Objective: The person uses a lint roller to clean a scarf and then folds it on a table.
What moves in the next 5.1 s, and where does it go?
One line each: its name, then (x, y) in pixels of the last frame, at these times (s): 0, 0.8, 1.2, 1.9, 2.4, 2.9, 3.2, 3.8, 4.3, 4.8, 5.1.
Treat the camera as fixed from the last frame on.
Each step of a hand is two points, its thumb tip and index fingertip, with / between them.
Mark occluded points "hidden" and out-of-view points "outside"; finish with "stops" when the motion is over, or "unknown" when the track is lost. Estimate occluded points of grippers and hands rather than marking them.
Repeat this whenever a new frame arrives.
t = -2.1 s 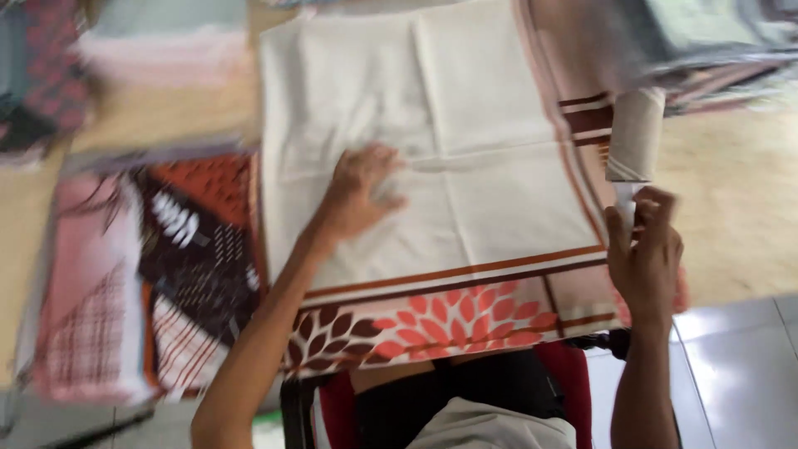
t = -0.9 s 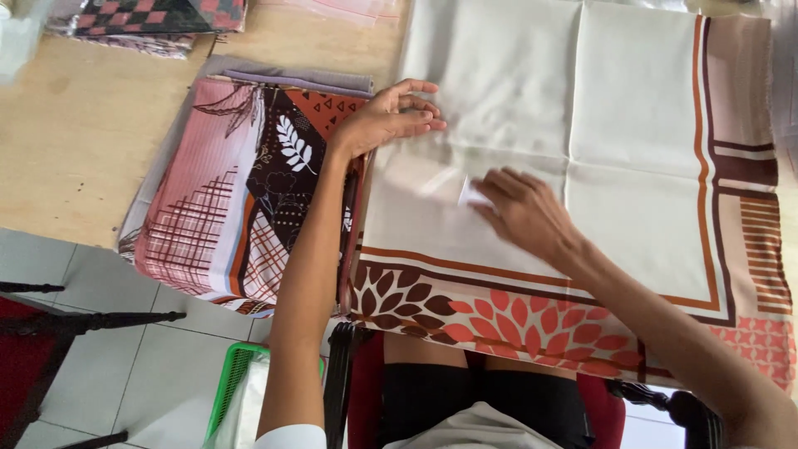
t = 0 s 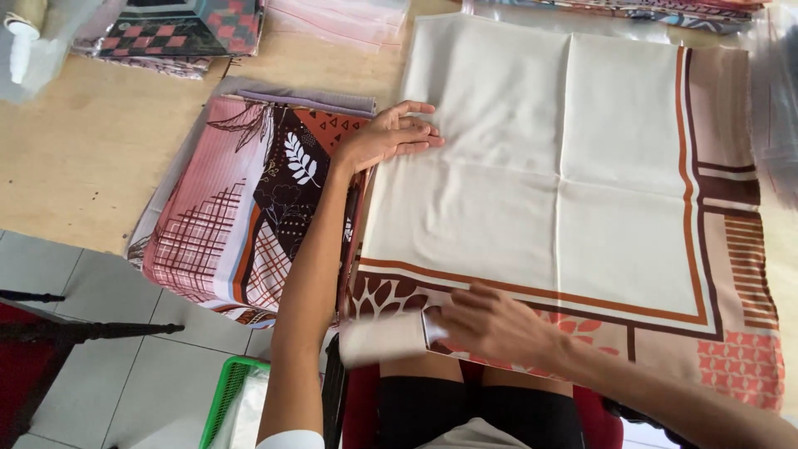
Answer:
white lint roller: (401, 333) (487, 355) (492, 280) (484, 347) (534, 244) (552, 265) (528, 336) (535, 264) (551, 247) (524, 354) (560, 209)
left hand: (430, 132)/(436, 111) (484, 169)/(496, 134) (488, 173)/(496, 137) (489, 174)/(497, 133) (495, 173)/(519, 152) (509, 183)/(531, 159) (510, 187)/(533, 159) (506, 181)/(528, 164) (508, 181)/(529, 163) (507, 181)/(527, 154) (496, 174)/(518, 152)
right hand: (434, 334)/(440, 324) (530, 349)/(525, 337) (527, 302)/(529, 296) (521, 361)/(520, 342) (567, 269)/(565, 255) (582, 293)/(575, 268) (569, 343)/(564, 336) (567, 291)/(569, 282) (577, 277)/(580, 264) (578, 365)/(567, 329) (588, 241)/(586, 227)

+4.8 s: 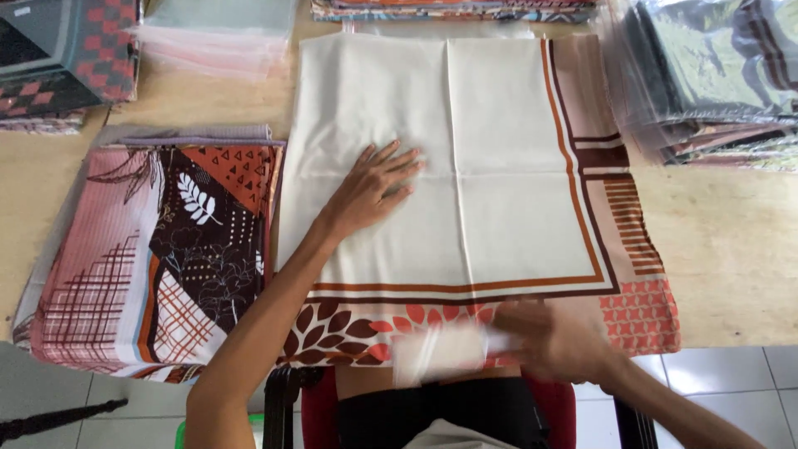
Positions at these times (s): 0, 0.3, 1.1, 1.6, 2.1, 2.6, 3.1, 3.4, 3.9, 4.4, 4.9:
white lint roller: (456, 349) (465, 205) (434, 260) (452, 240) (436, 270) (471, 232) (631, 217) (476, 230) (580, 202) (620, 214) (539, 210)
left hand: (411, 188)/(424, 159) (401, 183)/(417, 159) (400, 181)/(415, 159) (402, 181)/(412, 155) (407, 185)/(414, 157) (419, 199)/(426, 162) (420, 202)/(425, 161) (426, 211)/(425, 159) stops
right hand: (507, 348)/(489, 316) (495, 229)/(491, 216) (464, 285)/(469, 278) (477, 270)/(478, 255) (470, 309)/(477, 293) (490, 279)/(475, 276) (612, 247)/(599, 247) (494, 271)/(483, 269) (570, 247)/(559, 247) (598, 248)/(590, 239) (543, 254)/(531, 247)

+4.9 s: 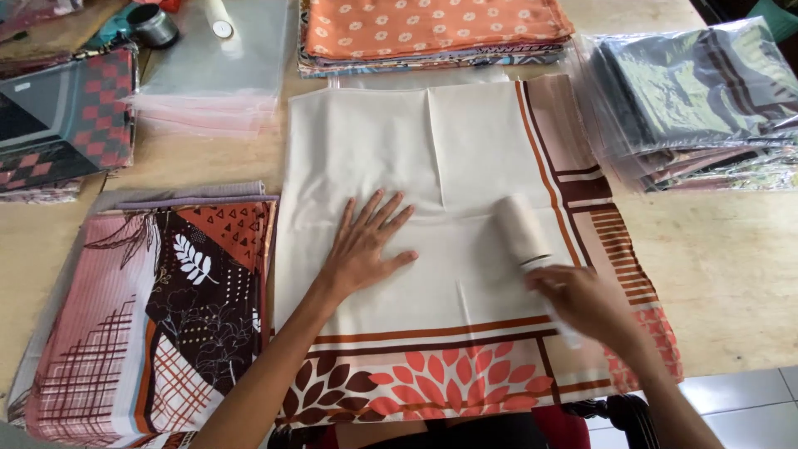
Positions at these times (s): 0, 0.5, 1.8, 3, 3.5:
white lint roller: (529, 246) (475, 265) (540, 304) (648, 371) (655, 393)
left hand: (415, 257)/(415, 210) (418, 257)/(415, 210) (426, 272)/(438, 237) (431, 291)/(445, 253) (431, 291)/(443, 255)
right hand: (537, 290)/(524, 283) (497, 303)/(480, 300) (543, 382)/(520, 366) (633, 424)/(623, 434) (648, 446)/(629, 433)

